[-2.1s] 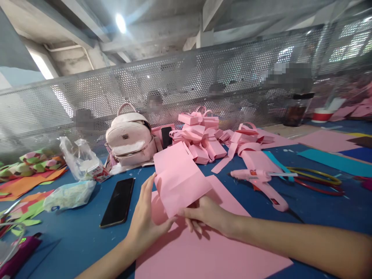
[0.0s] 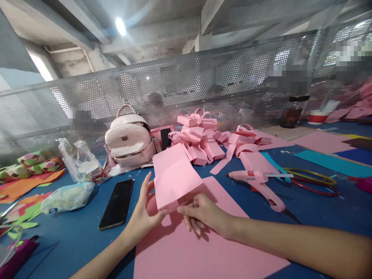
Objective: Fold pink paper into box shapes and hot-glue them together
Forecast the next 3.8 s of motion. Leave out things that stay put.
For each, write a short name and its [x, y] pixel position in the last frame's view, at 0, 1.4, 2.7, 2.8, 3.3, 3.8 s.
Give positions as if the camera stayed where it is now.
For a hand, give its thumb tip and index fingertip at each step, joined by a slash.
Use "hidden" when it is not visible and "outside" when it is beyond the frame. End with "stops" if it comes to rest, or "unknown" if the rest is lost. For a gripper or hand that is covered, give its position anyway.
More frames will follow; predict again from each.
small folded pink paper: [176, 186] [176, 200] [171, 204] [171, 205] [168, 202] [166, 205]
left hand: [168, 206]/[150, 173] [173, 214]/[176, 197] [172, 222]/[155, 178] [170, 219]/[156, 179] [154, 193]/[155, 178] [171, 215]/[169, 189]
right hand: [174, 208]/[177, 214] [176, 208]/[176, 215] [176, 217]/[175, 224] [176, 220]/[174, 223] [176, 217]/[172, 206] [178, 206]/[175, 211]

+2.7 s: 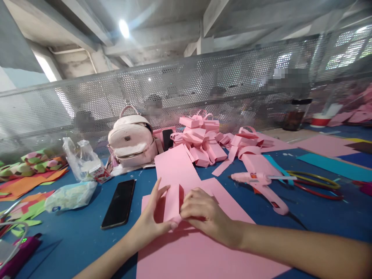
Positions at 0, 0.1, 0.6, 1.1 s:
left hand: [176, 222]/[158, 178] [174, 219]/[159, 179] [157, 192]/[158, 179] [174, 215]/[173, 189]
right hand: [180, 216]/[179, 224] [180, 220]/[177, 223] [180, 217]/[176, 206] [182, 206]/[178, 211]

